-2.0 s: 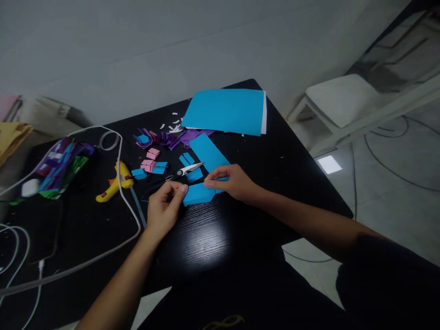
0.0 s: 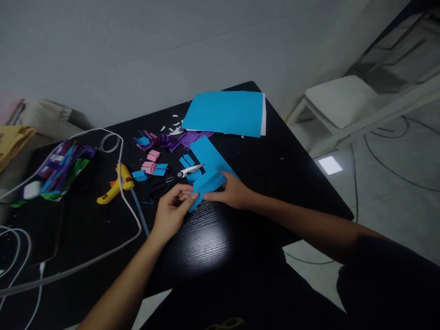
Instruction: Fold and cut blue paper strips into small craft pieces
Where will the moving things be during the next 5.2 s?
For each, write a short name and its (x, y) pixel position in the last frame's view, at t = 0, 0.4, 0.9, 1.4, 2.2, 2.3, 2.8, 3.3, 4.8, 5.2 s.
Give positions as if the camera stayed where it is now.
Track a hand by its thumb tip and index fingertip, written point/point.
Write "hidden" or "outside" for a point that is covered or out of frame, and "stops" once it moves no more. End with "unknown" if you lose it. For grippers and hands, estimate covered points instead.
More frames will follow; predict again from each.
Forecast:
small folded blue paper strip: (205, 187) (202, 190) (199, 195) (198, 198) (198, 200) (198, 200) (199, 193) (200, 188) (201, 194) (200, 197)
right hand: (202, 198)/(203, 187) (202, 192)/(204, 185) (202, 192)/(199, 188) (200, 193)/(199, 193) (201, 194)/(201, 192) (201, 194)/(201, 192) (203, 179)/(211, 184) (199, 201)/(199, 194) stops

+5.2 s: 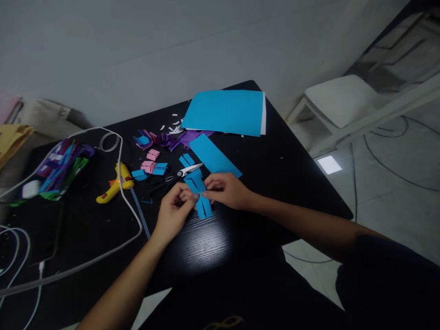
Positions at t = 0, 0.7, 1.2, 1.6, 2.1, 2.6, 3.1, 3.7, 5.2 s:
right hand: (199, 199)/(204, 192) (201, 195)/(200, 192) (200, 195)/(198, 188) (199, 197)/(198, 190) (199, 194)/(198, 192) stops

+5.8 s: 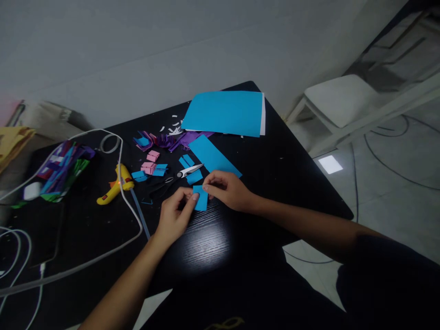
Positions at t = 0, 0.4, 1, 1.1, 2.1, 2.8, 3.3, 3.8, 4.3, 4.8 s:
small folded blue paper strip: (201, 198) (201, 201) (200, 200) (200, 200) (198, 198) (199, 207) (203, 207) (200, 205) (205, 202) (203, 200)
right hand: (202, 189)/(204, 189) (200, 192)/(201, 193) (199, 192)/(200, 193) (199, 193)/(200, 193) (200, 193)/(202, 194) (199, 198)/(201, 200) stops

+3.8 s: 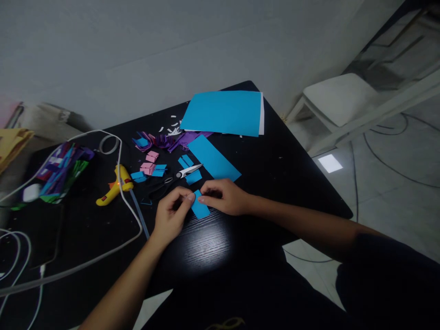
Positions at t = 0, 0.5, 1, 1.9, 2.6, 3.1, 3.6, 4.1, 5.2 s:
small folded blue paper strip: (199, 205) (204, 202) (202, 200) (204, 197) (203, 197) (203, 198) (198, 193) (199, 188) (196, 183)
left hand: (194, 195)/(194, 201) (196, 198)/(194, 205) (194, 195)/(194, 200) (204, 207)/(198, 190) (202, 207)/(198, 191) (197, 199)/(197, 197) (188, 193)/(187, 195) (195, 197)/(192, 200) (197, 197)/(190, 189)
right hand: (198, 200)/(202, 200) (199, 198)/(201, 200) (199, 197)/(200, 199) (200, 192)/(201, 195) (199, 192)/(201, 196) (199, 195)/(200, 197) (200, 187)/(205, 187) (201, 188)/(206, 178) (199, 196)/(206, 183)

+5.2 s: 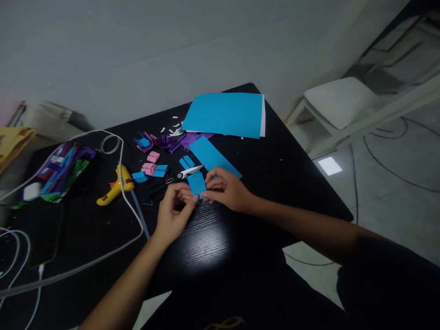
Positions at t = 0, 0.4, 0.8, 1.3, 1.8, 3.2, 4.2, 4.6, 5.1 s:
small folded blue paper strip: (197, 184) (197, 185) (198, 194) (198, 197) (199, 191) stops
left hand: (198, 198)/(191, 190) (197, 197)/(193, 192) (192, 198)/(194, 196) (192, 199)/(195, 200) (198, 199)/(194, 190) (196, 196)/(194, 193) stops
right hand: (200, 197)/(207, 184) (201, 196)/(205, 185) (205, 195)/(202, 191) stops

